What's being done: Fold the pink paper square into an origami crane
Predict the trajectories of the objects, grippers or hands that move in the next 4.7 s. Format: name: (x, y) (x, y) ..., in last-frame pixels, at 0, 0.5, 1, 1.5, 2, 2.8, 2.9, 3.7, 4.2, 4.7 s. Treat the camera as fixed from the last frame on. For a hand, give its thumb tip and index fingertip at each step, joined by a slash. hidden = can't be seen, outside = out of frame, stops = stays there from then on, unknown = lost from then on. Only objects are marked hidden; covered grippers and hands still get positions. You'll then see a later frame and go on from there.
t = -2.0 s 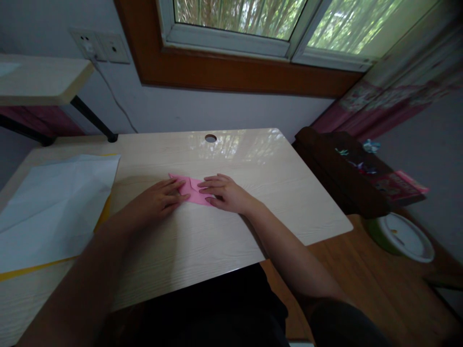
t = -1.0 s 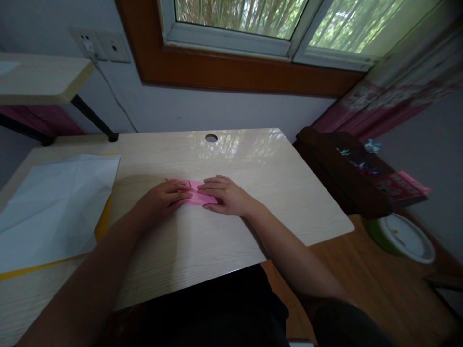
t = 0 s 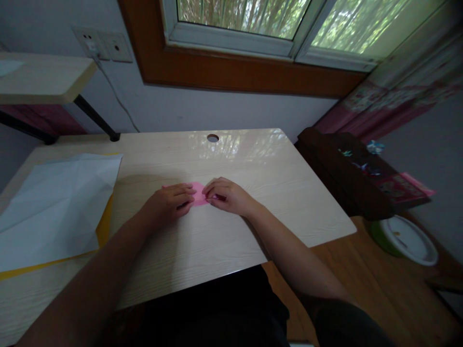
right hand: (209, 200)/(208, 203) (207, 201)/(204, 199) (207, 199)/(207, 201) (203, 198)/(204, 199) (204, 197)/(206, 200) (208, 199)/(206, 201) (207, 199)/(206, 202) (200, 198)/(204, 199) (201, 197)/(203, 197) (216, 195)/(216, 197)

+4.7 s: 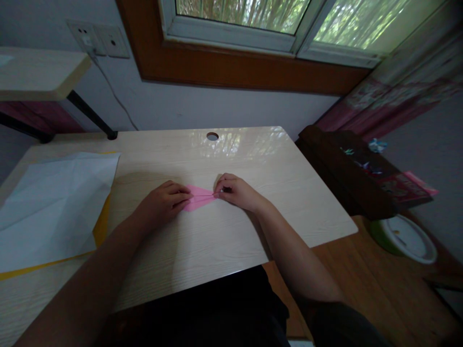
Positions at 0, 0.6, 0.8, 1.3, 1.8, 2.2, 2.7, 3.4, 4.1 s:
left hand: (187, 201)/(195, 200) (190, 202)/(196, 200) (191, 202)/(196, 200) (191, 205)/(205, 198) (192, 203)/(205, 196) (191, 203)/(205, 196) (191, 203)/(203, 197) (196, 203)/(203, 198) (195, 198)/(195, 200)
right hand: (215, 194)/(216, 197) (212, 196)/(215, 197) (210, 195)/(215, 198) (213, 193)/(216, 195) (215, 194)/(214, 196) (217, 193)/(221, 195) (224, 189)/(226, 192) (212, 192)/(213, 193) (211, 191)/(215, 193)

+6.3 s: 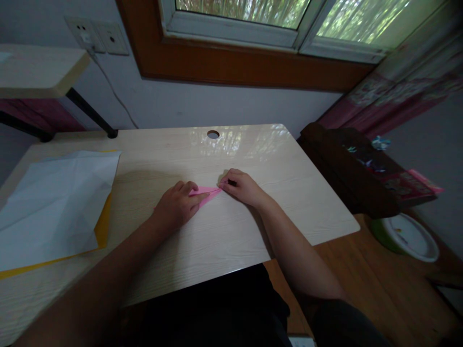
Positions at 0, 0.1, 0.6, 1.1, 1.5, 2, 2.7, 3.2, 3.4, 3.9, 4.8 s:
left hand: (199, 202)/(207, 195) (199, 201)/(208, 195) (198, 200)/(207, 194) (199, 201)/(207, 193) (199, 200)/(207, 193) (200, 200)/(207, 193) (198, 200)/(206, 192) (197, 197)/(199, 190) (193, 196)/(192, 192) stops
right hand: (219, 185)/(220, 188) (220, 185)/(221, 188) (217, 189)/(215, 191) (215, 189)/(216, 190) (216, 189)/(217, 189) (220, 185)/(223, 187) (222, 184)/(220, 186) (208, 193)/(204, 192) (208, 192)/(204, 191) (208, 192)/(204, 191) (207, 199)/(197, 197)

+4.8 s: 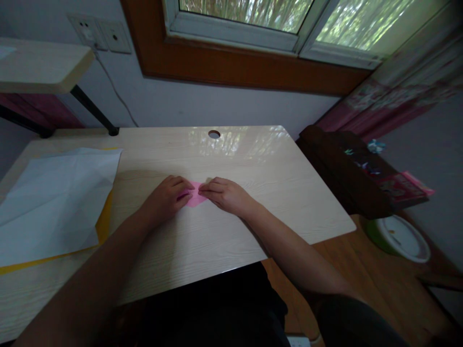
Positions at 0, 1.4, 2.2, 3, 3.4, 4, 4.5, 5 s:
folded pink paper: (194, 194) (195, 179) (195, 179) (193, 179) (194, 179) (195, 181) (189, 179) (188, 179)
left hand: (191, 195)/(195, 192) (191, 195)/(199, 183) (191, 195)/(199, 185) (183, 189)/(185, 183) (196, 196)/(201, 182) (193, 195)/(200, 183) (186, 190)/(191, 181) (186, 190)/(194, 183)
right hand: (207, 198)/(197, 196) (210, 191)/(199, 185) (209, 191)/(200, 185) (210, 190)/(200, 185) (210, 193)/(198, 188) (220, 197)/(218, 199) (216, 194)/(209, 193) (214, 198)/(208, 199)

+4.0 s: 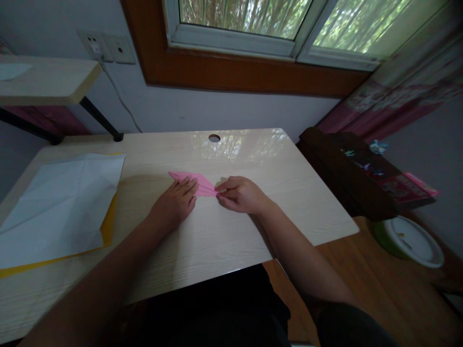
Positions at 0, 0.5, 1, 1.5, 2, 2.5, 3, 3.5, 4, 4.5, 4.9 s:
left hand: (194, 198)/(200, 186) (187, 193)/(193, 184) (187, 193)/(195, 186) (188, 195)/(199, 191) (194, 198)/(201, 192) (193, 198)/(200, 191) (192, 199)/(200, 189) (192, 196)/(196, 182) (191, 189)/(191, 174) (189, 191)/(195, 184) (194, 198)/(199, 188)
right hand: (221, 199)/(219, 201) (217, 197)/(210, 195) (214, 200)/(209, 201) (213, 203)/(202, 202) (211, 207)/(201, 207) (210, 208)/(197, 205) (208, 207)/(197, 203) (207, 209)/(200, 207) (206, 208)/(199, 205) (209, 209)/(202, 209) (215, 197)/(213, 199)

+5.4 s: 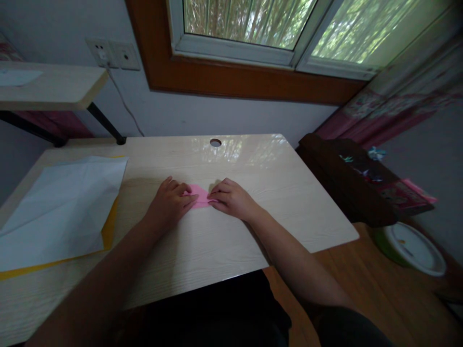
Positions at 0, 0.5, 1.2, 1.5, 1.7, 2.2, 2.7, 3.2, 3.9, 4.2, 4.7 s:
folded pink paper: (195, 196) (197, 198) (196, 200) (197, 202) (197, 199) (195, 179) (194, 175) (184, 188) (185, 193) (188, 186) (189, 185)
left hand: (193, 201)/(197, 200) (194, 203)/(200, 201) (191, 199)/(194, 201) (192, 199)/(196, 200) (192, 197)/(197, 195) (151, 181)/(140, 179) (198, 196)/(197, 185) (192, 192)/(190, 189) (187, 185)/(187, 182) (193, 192)/(194, 190) (192, 190)/(192, 189)
right hand: (211, 204)/(207, 201) (212, 201)/(209, 199) (209, 208)/(205, 198) (212, 201)/(207, 197) (213, 198)/(210, 196) (220, 185)/(217, 186) (218, 186)/(215, 187) (205, 206)/(209, 209) stops

